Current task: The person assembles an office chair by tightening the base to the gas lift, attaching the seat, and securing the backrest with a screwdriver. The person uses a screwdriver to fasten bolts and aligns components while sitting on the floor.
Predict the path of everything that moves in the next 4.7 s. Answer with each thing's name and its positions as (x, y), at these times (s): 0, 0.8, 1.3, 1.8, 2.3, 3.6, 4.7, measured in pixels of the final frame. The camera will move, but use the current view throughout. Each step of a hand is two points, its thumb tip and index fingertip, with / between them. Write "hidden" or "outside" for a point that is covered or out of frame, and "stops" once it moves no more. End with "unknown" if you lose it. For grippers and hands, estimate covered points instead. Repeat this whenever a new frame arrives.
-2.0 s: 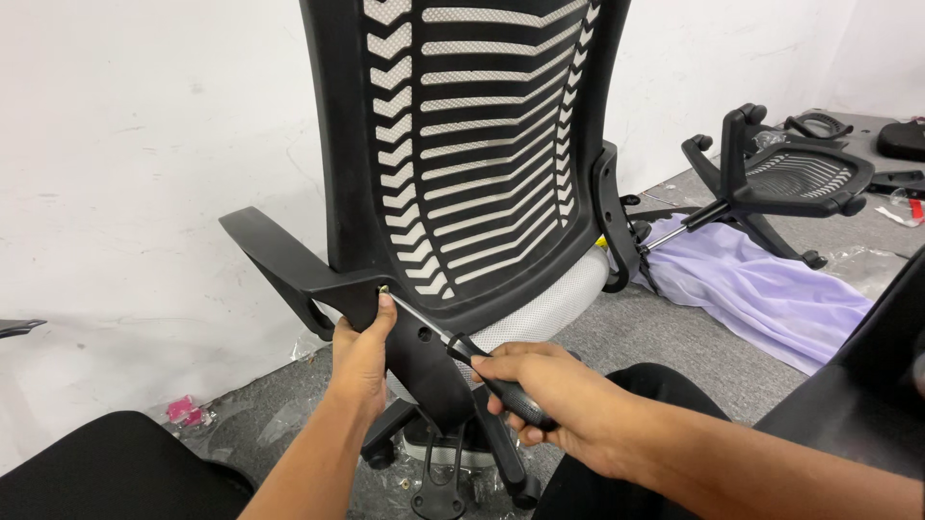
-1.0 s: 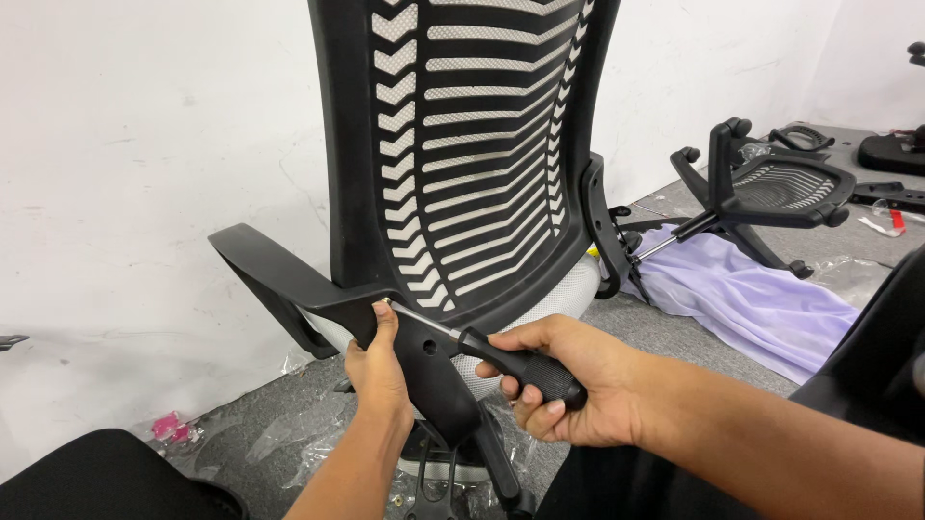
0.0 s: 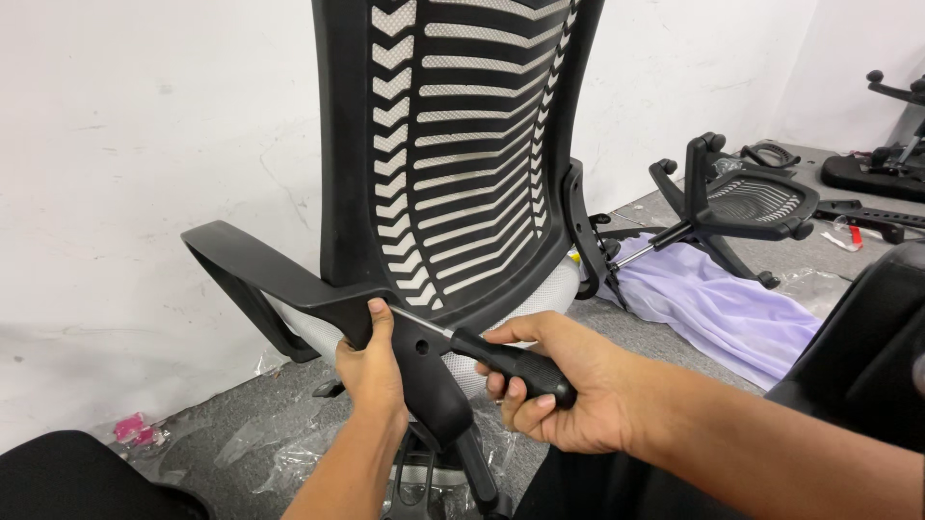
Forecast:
left hand: (377, 297)/(383, 322) (385, 306)/(387, 327) (383, 307)/(383, 330) (414, 321)/(433, 337) (372, 316)/(369, 338) (344, 289)/(375, 306) (369, 315)/(347, 287)
right hand: (495, 341)/(489, 368) (514, 346)/(507, 374) (510, 349)/(496, 378) (511, 346)/(500, 375) (492, 373)/(507, 375) (510, 339)/(511, 374) (490, 385)/(507, 387)

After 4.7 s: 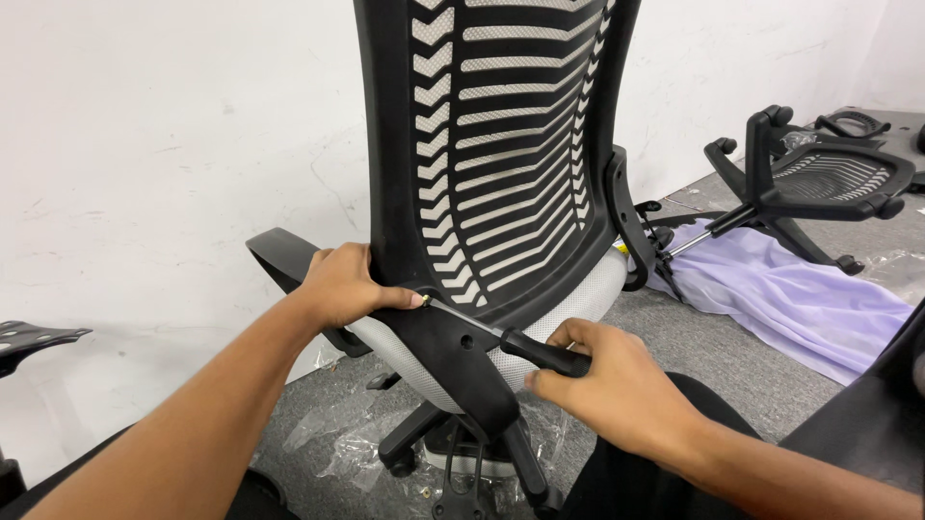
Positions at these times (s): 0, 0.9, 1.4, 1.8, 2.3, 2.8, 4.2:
black-handled screwdriver: (517, 344) (545, 347) (550, 351) (551, 350) (562, 360) (566, 359) (588, 333)
black and white mesh office chair: (480, 257) (494, 255) (493, 255) (491, 257) (479, 259) (475, 264) (498, 263)
small metal bolt: (423, 299) (447, 294) (450, 295) (455, 297) (458, 300) (461, 296) (478, 295)
left hand: (416, 308)/(396, 281) (442, 304)/(392, 269) (423, 249)/(395, 270) (420, 239)/(390, 253) (401, 205)/(374, 205) (416, 237)/(389, 240) (463, 311)/(413, 278)
right hand: (536, 376)/(553, 378) (551, 356)/(557, 376) (556, 349)/(561, 372) (554, 353)/(561, 377) (578, 373)/(585, 391) (587, 372)/(583, 381) (594, 349)/(615, 355)

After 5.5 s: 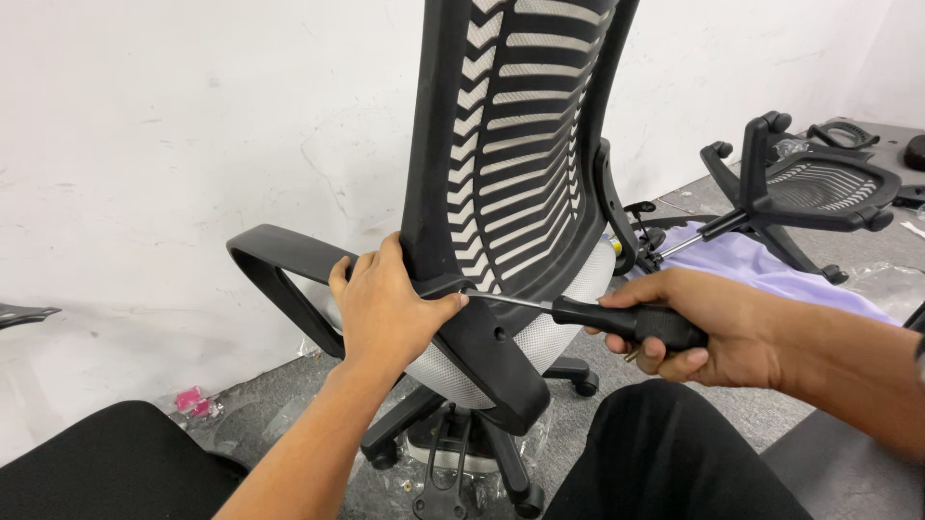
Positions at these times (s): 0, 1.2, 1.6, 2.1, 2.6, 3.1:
left hand: (463, 302)/(404, 242) (468, 305)/(395, 235) (472, 309)/(452, 277) (477, 308)/(458, 297) (478, 299)/(464, 299) (480, 300)/(462, 288)
right hand: (610, 300)/(610, 327) (598, 316)/(603, 336) (612, 306)/(595, 338) (606, 305)/(594, 335) (609, 295)/(617, 328) (624, 294)/(599, 337)

